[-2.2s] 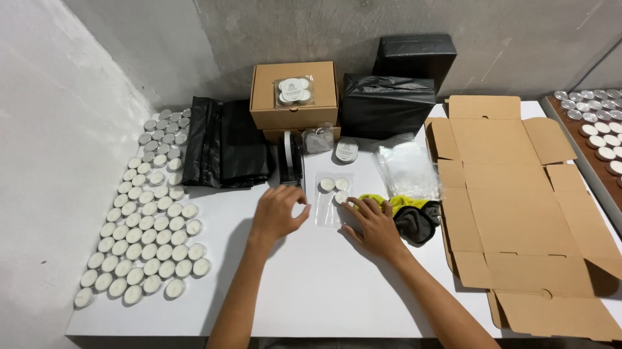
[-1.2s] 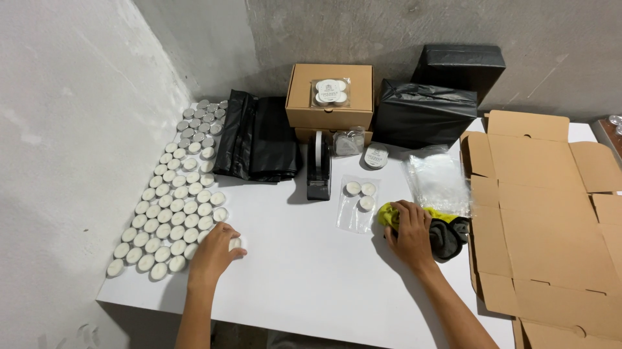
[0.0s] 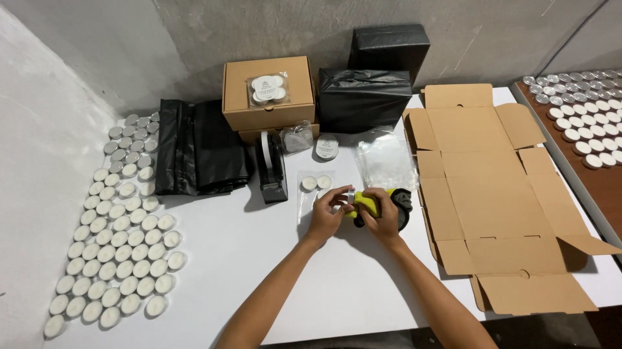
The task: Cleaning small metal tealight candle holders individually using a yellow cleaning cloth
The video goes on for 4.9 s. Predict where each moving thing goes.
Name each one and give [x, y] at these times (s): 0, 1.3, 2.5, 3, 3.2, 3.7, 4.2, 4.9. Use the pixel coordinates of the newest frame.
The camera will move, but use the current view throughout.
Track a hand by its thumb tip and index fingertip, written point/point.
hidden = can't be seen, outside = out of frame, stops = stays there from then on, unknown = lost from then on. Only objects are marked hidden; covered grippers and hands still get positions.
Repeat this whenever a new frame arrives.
right hand: [359, 202]/[366, 193] [361, 197]/[352, 191] [356, 204]/[355, 190] [358, 204]/[357, 190] [358, 205]/[358, 192] [356, 204]/[354, 190] [360, 193]/[358, 186] [362, 192]/[354, 191]

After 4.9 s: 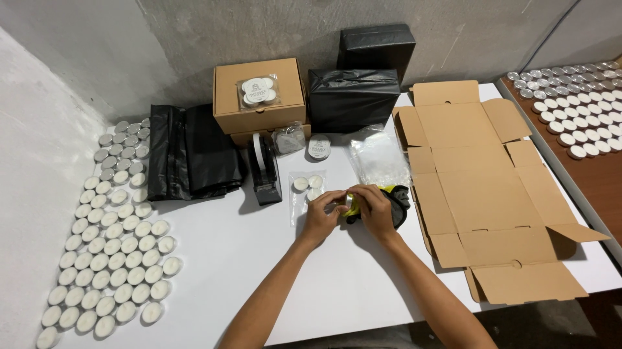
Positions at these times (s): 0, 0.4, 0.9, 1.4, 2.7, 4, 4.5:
right hand: [357, 190]/[349, 190] [349, 202]/[341, 204] [350, 202]/[352, 188] [353, 204]/[355, 182] [355, 197]/[369, 176] [346, 200]/[344, 184] [347, 207]/[343, 184]

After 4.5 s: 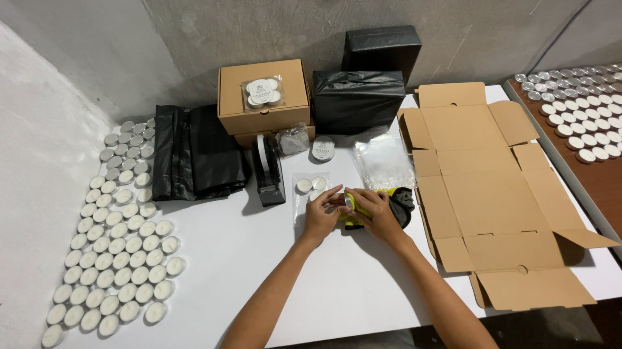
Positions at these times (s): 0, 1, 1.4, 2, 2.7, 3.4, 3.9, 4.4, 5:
right hand: [350, 210]/[346, 187] [355, 212]/[356, 201] [355, 211]/[354, 196] [357, 210]/[356, 200] [355, 210]/[355, 189] [357, 208]/[355, 192] [360, 196]/[357, 192] [354, 205]/[349, 196] [351, 206]/[346, 193]

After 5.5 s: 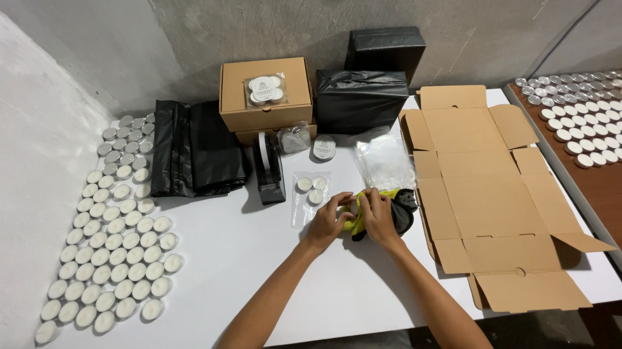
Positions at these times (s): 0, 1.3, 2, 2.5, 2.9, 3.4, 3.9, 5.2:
white tealight candle in metal holder: [352, 207] [344, 195] [345, 195] [351, 201] [351, 201] [351, 202] [344, 195] [343, 194]
left hand: [353, 212]/[350, 191] [346, 201]/[343, 190] [348, 200]/[344, 187] [354, 207]/[351, 192] [353, 206]/[349, 192] [353, 206]/[349, 194] [346, 200]/[343, 188] [345, 200]/[343, 187]
right hand: [362, 196]/[359, 198] [351, 209]/[355, 195] [356, 200]/[351, 203] [358, 194]/[358, 193] [361, 191]/[354, 188] [360, 194]/[354, 193] [353, 206]/[347, 201] [358, 199]/[350, 197]

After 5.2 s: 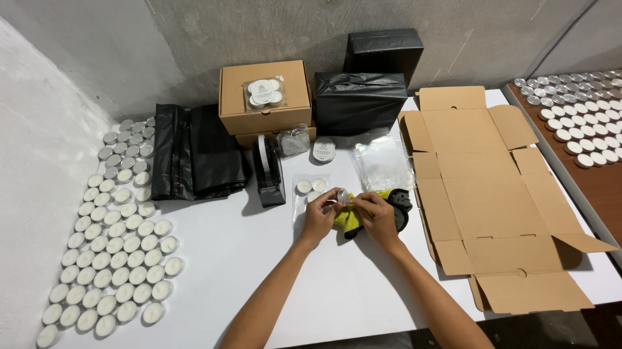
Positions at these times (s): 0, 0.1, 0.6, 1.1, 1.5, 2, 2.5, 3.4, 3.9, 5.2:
right hand: [358, 201]/[350, 199] [356, 202]/[349, 198] [363, 194]/[363, 193] [360, 196]/[353, 192] [356, 201]/[349, 200] [353, 207]/[349, 200] [353, 208]/[353, 186] [358, 200]/[354, 191] [356, 198]/[348, 192] [354, 204]/[355, 187]

